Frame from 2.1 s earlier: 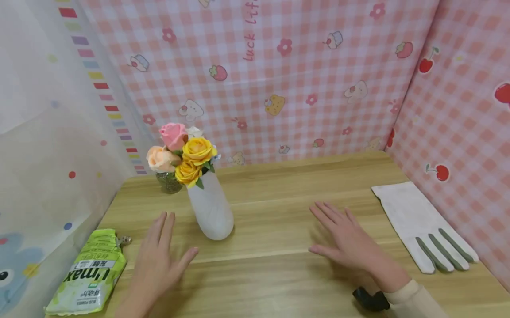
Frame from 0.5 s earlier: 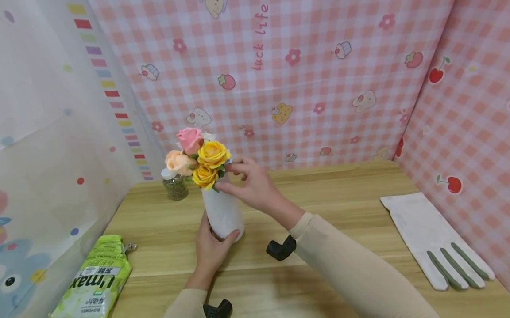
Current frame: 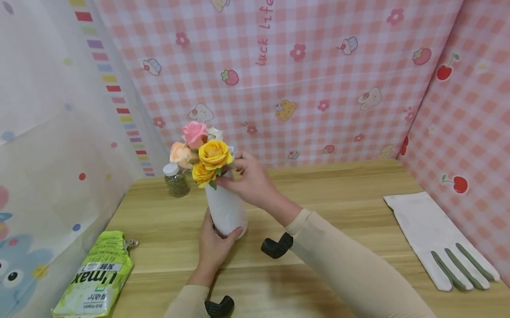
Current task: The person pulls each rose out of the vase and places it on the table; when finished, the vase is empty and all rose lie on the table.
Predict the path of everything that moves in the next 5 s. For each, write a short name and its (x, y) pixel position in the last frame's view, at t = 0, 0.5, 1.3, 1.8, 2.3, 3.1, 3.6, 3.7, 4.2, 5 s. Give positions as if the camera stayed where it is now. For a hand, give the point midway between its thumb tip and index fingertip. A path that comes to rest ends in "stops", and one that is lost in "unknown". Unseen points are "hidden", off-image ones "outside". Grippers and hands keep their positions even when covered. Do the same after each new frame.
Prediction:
yellow rose: (214, 155) (224, 141) (250, 111) (315, 90) (375, 102) (327, 167) (322, 184) (322, 184) (318, 190) (316, 192)
right hand: (217, 175) (222, 163) (236, 132) (281, 113) (336, 130) (323, 184) (322, 197) (322, 198) (321, 202) (320, 204)

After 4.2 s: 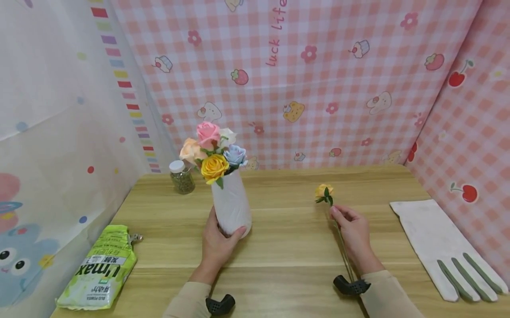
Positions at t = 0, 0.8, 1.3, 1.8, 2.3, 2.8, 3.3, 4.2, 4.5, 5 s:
yellow rose: (324, 193) (322, 195) (297, 208) stops
right hand: (327, 205) (325, 207) (322, 209) (324, 207) (328, 202) (329, 197) (313, 185) (232, 166) (231, 159) (228, 170)

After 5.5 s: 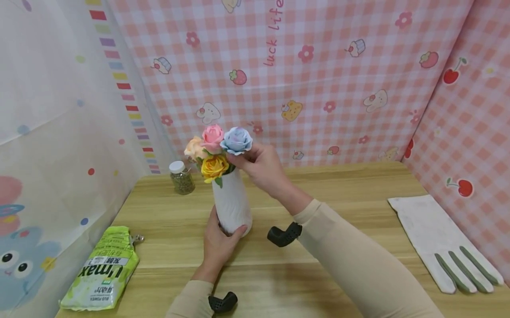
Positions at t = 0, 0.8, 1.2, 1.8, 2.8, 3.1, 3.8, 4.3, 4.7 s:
light blue rose: (237, 141) (255, 128) (291, 118) (373, 110) (353, 166) (352, 178) (355, 192) stops
right hand: (227, 155) (241, 143) (269, 134) (334, 123) (352, 179) (351, 189) (353, 201) (353, 202) (342, 198)

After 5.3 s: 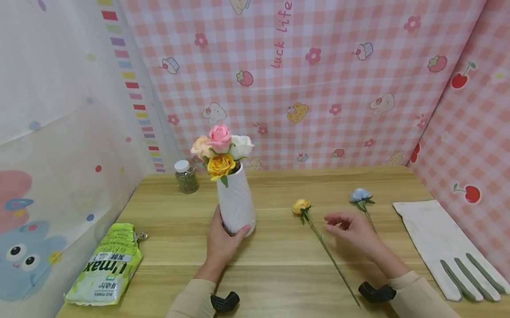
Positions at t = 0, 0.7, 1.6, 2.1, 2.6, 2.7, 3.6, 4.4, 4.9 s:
yellow rose: (301, 208) (301, 208) (301, 208) (301, 208) (301, 207) (302, 207) (326, 187) (337, 198) (343, 197)
right hand: (321, 220) (319, 227) (320, 229) (317, 232) (316, 234) (315, 236) (333, 221) (343, 227) (344, 218)

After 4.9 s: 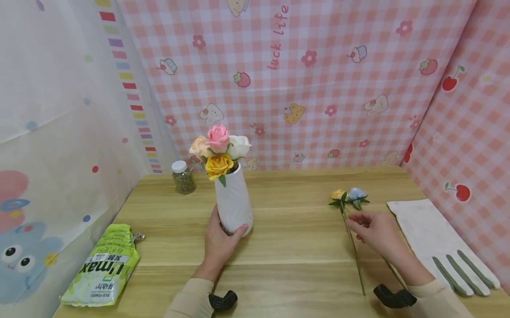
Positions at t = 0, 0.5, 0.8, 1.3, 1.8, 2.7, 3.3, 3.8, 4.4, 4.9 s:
yellow rose: (219, 165) (219, 165) (219, 165) (219, 165) (216, 167) (229, 154) (224, 145) (232, 128) (254, 111) (303, 95)
peach rose: (200, 147) (200, 147) (200, 147) (200, 147) (200, 147) (200, 147) (198, 137) (209, 114) (238, 87) (311, 74)
right hand: (340, 217) (290, 195) (254, 185) (228, 163) (214, 173) (224, 159) (222, 160) (225, 144) (241, 126) (278, 110)

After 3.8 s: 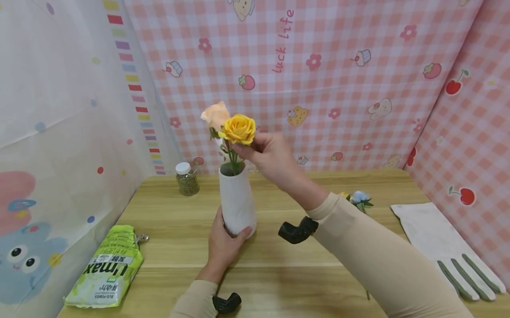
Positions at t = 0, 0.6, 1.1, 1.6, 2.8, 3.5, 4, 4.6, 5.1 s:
yellow rose: (238, 130) (260, 113) (310, 98) (338, 104) (359, 108) (320, 164) (314, 187) (322, 201) (339, 197)
peach rose: (216, 116) (246, 90) (319, 77) (311, 140) (328, 210) (329, 240) (338, 267) (324, 265) (324, 265)
right hand: (232, 145) (249, 128) (287, 112) (309, 116) (339, 132) (314, 181) (309, 201) (317, 211) (333, 208)

